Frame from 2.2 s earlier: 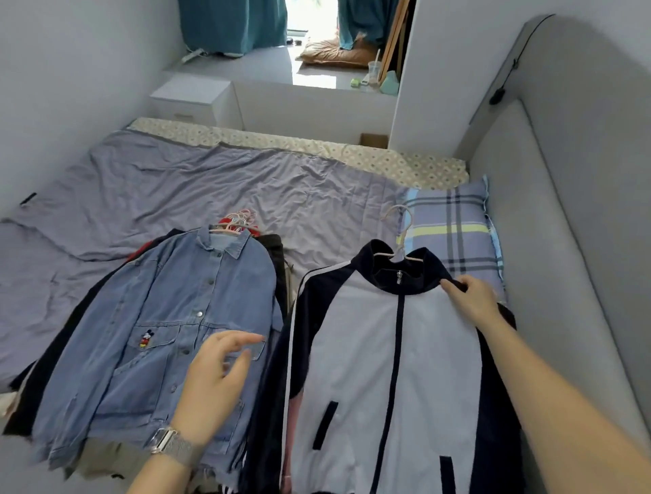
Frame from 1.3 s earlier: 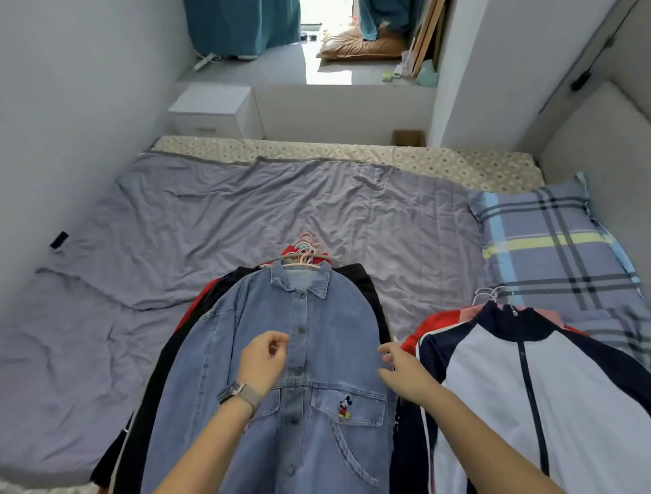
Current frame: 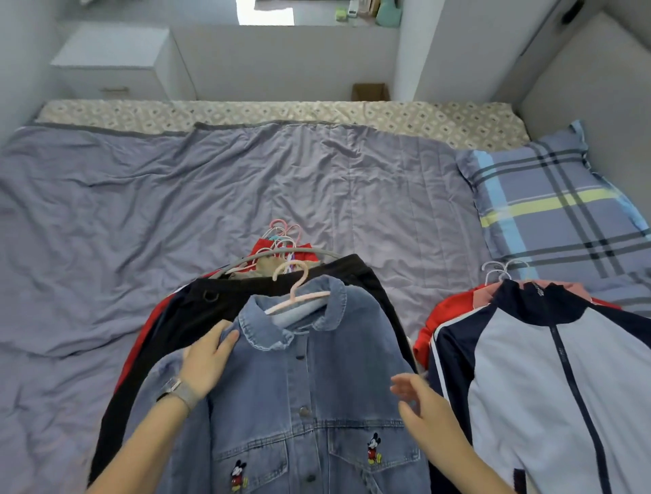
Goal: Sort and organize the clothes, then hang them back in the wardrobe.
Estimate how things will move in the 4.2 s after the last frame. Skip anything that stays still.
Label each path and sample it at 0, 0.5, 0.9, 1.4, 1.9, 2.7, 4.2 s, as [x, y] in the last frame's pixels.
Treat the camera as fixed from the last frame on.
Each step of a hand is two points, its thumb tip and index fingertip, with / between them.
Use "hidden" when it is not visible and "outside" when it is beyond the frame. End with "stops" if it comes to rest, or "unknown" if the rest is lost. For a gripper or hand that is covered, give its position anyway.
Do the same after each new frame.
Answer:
blue denim jacket: [303, 407] outside outside hidden hidden outside [580, 400]
black shorts with yellow print: [203, 316] [203, 316] [203, 316] [203, 316] [203, 316] [203, 316] [296, 393]
left hand: [238, 329]/[234, 343] outside unknown
right hand: [401, 404]/[388, 387] [487, 490]/[503, 413] outside unknown

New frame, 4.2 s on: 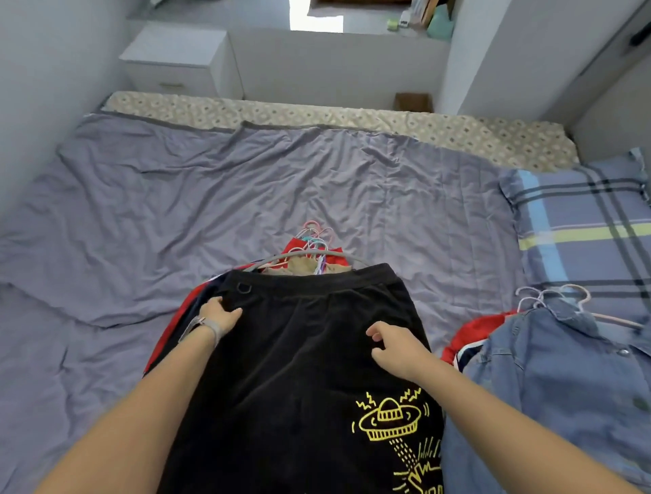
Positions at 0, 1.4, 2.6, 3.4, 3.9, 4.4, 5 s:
black shorts with yellow print: [310, 392] [315, 420] hidden outside outside outside outside
left hand: [244, 310]/[225, 305] [236, 348]/[223, 373] unknown
right hand: [376, 348]/[366, 329] [471, 406]/[459, 380] unknown

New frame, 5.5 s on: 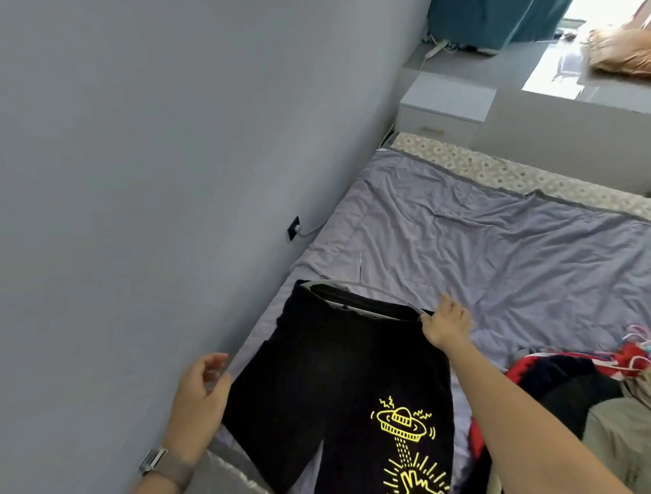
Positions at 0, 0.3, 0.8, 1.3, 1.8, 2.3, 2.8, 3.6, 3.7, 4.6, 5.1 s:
olive hooded jacket: [620, 438] [620, 438] [620, 438] [620, 438] [620, 438] [620, 438] [620, 438] outside outside outside outside
left hand: [229, 371]/[230, 355] [232, 392]/[236, 375] outside/[309, 486] outside outside outside outside outside outside outside unknown
right hand: [422, 314]/[440, 296] [390, 373]/[406, 340] outside/[432, 463] outside outside outside outside outside outside outside unknown

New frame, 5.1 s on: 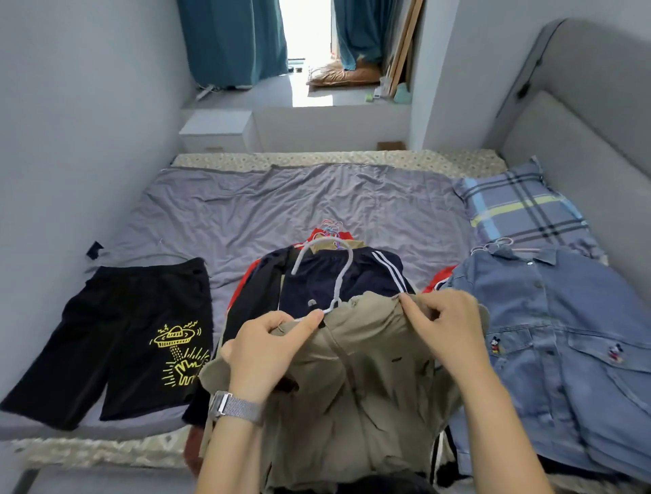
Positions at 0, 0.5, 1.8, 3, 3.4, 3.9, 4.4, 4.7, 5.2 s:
olive hooded jacket: [356, 392] [346, 400] outside [568, 324] [523, 304] stops
navy pants with white stripes: [341, 277] [341, 277] [341, 277] [341, 277] [341, 277] [341, 277] [341, 277] [352, 301] [357, 283]
left hand: [322, 309]/[299, 339] [299, 319]/[285, 327] outside [551, 264]/[558, 252] [535, 267]/[538, 257] [426, 275]/[424, 270] [335, 266]/[326, 261] [321, 272]/[302, 259] [336, 253]/[331, 263]
right hand: [404, 293]/[439, 320] [434, 340]/[437, 356] outside [630, 224]/[630, 231] [575, 259]/[560, 247] [478, 260]/[463, 247] [407, 263]/[400, 254] [395, 270]/[387, 261] [417, 268]/[409, 257]

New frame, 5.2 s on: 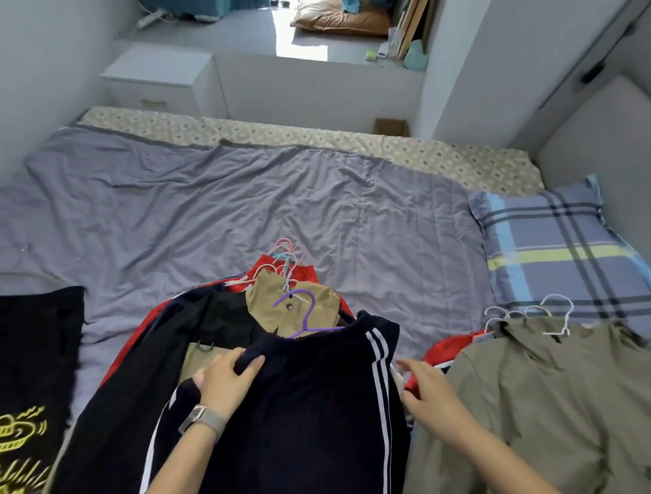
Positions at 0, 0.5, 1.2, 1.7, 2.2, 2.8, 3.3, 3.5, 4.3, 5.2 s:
navy pants with white stripes: [295, 413] outside hidden hidden hidden outside outside outside outside outside
left hand: [262, 351]/[253, 369] outside unknown
right hand: [406, 391]/[395, 360] outside/[513, 476] unknown

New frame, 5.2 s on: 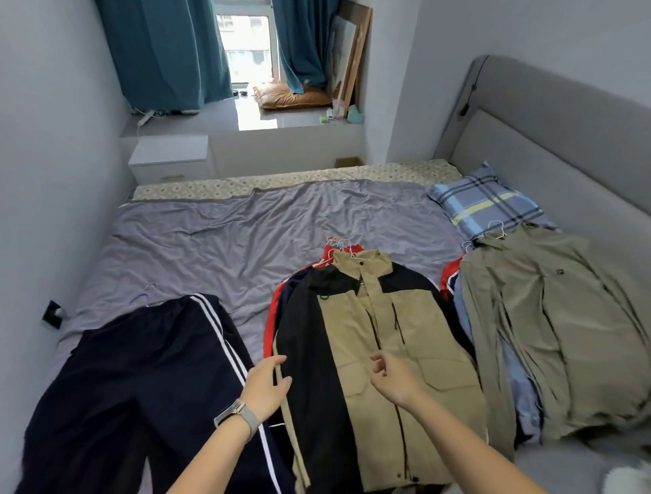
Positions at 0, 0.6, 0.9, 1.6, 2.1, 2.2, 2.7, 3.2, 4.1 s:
khaki and black jacket: [376, 362] [376, 362] [376, 362] [376, 362] [367, 352] [369, 347] [403, 339] [460, 392] [606, 451]
left hand: [289, 378]/[288, 358] [347, 330]/[331, 310] [391, 307]/[371, 291] [368, 270]/[353, 260] [367, 289]/[357, 287] [368, 292]/[357, 290] [403, 252]/[387, 238] [504, 350]/[492, 361] outside
right hand: [374, 376]/[369, 362] [429, 330]/[426, 314] [449, 304]/[441, 291] [410, 274]/[407, 267] [392, 275]/[394, 267] [389, 265]/[393, 269] [456, 257]/[471, 266] [543, 334]/[548, 328] outside

